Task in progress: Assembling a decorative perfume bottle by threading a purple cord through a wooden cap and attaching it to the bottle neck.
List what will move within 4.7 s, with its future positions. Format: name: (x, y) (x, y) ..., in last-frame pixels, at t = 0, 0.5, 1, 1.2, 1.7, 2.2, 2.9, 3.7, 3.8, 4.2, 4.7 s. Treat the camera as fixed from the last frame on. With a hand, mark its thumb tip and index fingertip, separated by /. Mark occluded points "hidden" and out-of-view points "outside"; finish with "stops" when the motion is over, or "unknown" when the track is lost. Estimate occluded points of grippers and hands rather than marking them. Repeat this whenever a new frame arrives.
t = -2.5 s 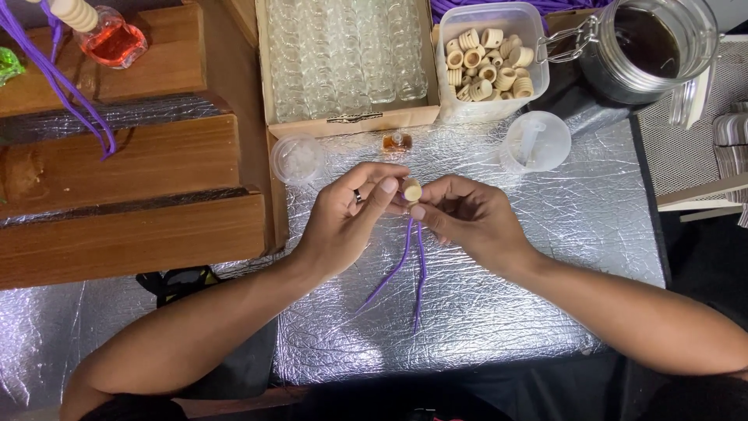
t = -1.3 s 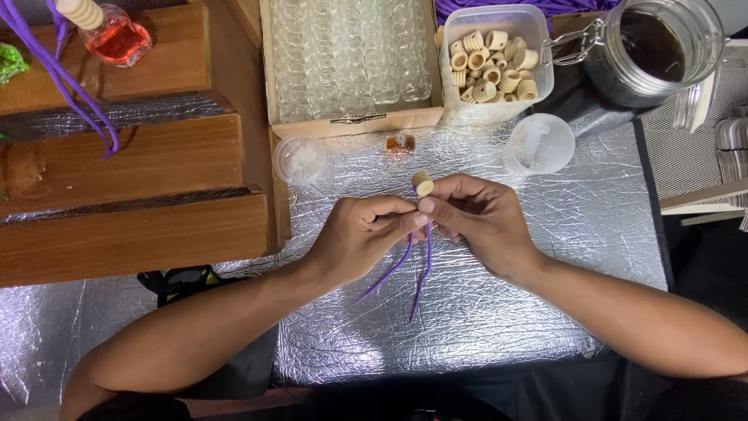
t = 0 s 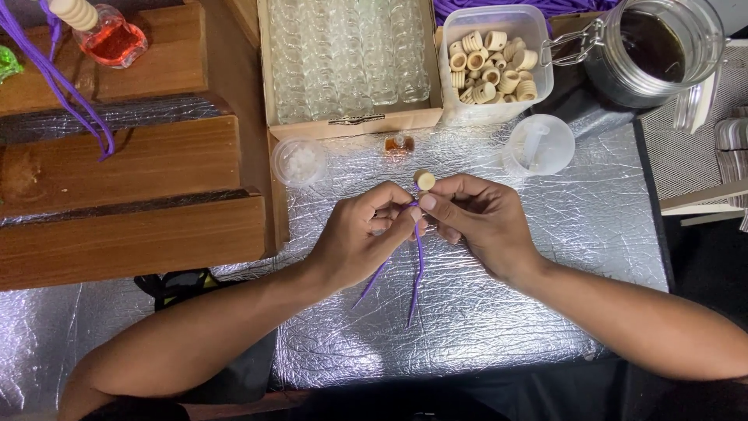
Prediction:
wooden bottle cap: (424, 180) (424, 184) (425, 180) (426, 180) (428, 179) (429, 178) (408, 193) (408, 195) (407, 195) (409, 199) (414, 197)
purple cord: (414, 249) (417, 253) (416, 249) (417, 249) (414, 252) (415, 252) (408, 256) (406, 263) (405, 262) (403, 267) (402, 258)
left hand: (417, 217)/(420, 218) (425, 227)/(421, 224) (415, 218)/(425, 225) (417, 219)/(427, 224) (421, 224)/(427, 228) (421, 224)/(426, 232) (407, 195)/(416, 197) (413, 213)/(425, 208) (411, 211)/(425, 208) (409, 215)/(422, 202) (409, 211)/(421, 224)
right hand: (422, 202)/(419, 196) (424, 205)/(421, 199) (424, 200)/(422, 196) (424, 199)/(421, 195) (427, 198)/(421, 195) (428, 199)/(425, 193) (411, 222)/(408, 221) (403, 228)/(400, 234) (402, 229)/(400, 236) (399, 236)/(399, 241) (420, 215)/(413, 175)

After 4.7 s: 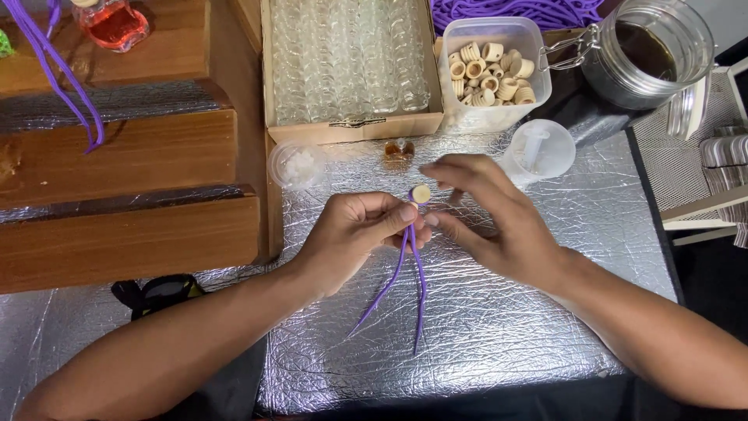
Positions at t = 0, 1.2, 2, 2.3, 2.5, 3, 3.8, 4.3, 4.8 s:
wooden bottle cap: (421, 194) (441, 220) (443, 217) (453, 196) (457, 185) (442, 191) (439, 198) (444, 187) (439, 178)
purple cord: (409, 260) (418, 223) (418, 219) (408, 195) (401, 183) (385, 199) (392, 204) (392, 190) (391, 177)
small amber perfume bottle: (399, 152) (399, 152) (399, 152) (399, 152) (399, 152) (399, 152) (394, 154) (410, 179) (425, 204)
left hand: (416, 208)/(428, 224) (410, 227)/(412, 245) (405, 225)/(409, 245) (385, 197)/(387, 215) (366, 184)/(370, 204) (370, 180)/(384, 172) (386, 178)/(402, 173) (406, 202)/(402, 170) (408, 214)/(425, 190)
right hand: (427, 214)/(420, 170) (420, 234)/(411, 210) (428, 223)/(423, 212) (438, 202)/(438, 190) (442, 191)/(444, 175) (429, 200)/(422, 185) (426, 206)/(422, 194) (431, 198)/(429, 184) (437, 192)/(431, 169)

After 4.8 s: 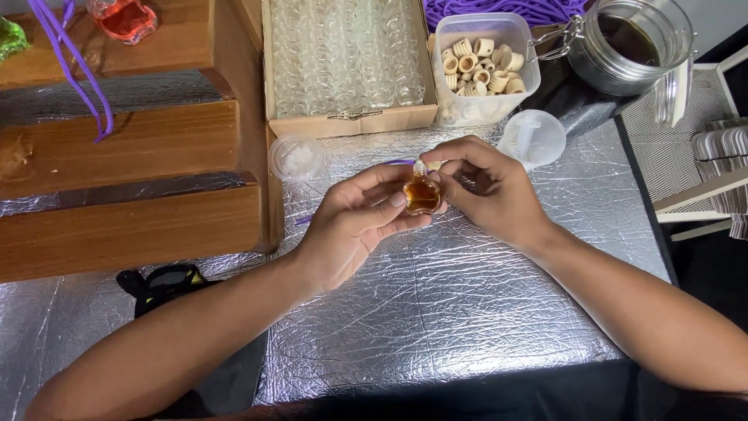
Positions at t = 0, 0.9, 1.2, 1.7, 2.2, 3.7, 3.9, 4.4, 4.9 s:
wooden bottle cap: (435, 165) (429, 168) (427, 170) (425, 175) (423, 180) (426, 176) (426, 176) stops
purple cord: (388, 165) (361, 181) (358, 183) stops
small amber perfume bottle: (422, 194) (423, 208) (424, 207) (419, 203) (416, 204) (415, 200) (414, 202) (418, 204) (416, 208)
left hand: (404, 197)/(421, 175) (410, 205)/(430, 193) (408, 203)/(429, 192) (407, 200)/(425, 185) (405, 203)/(424, 187) (401, 193)/(409, 189) (400, 193)/(409, 191) (412, 205)/(424, 196) (410, 209)/(422, 200)

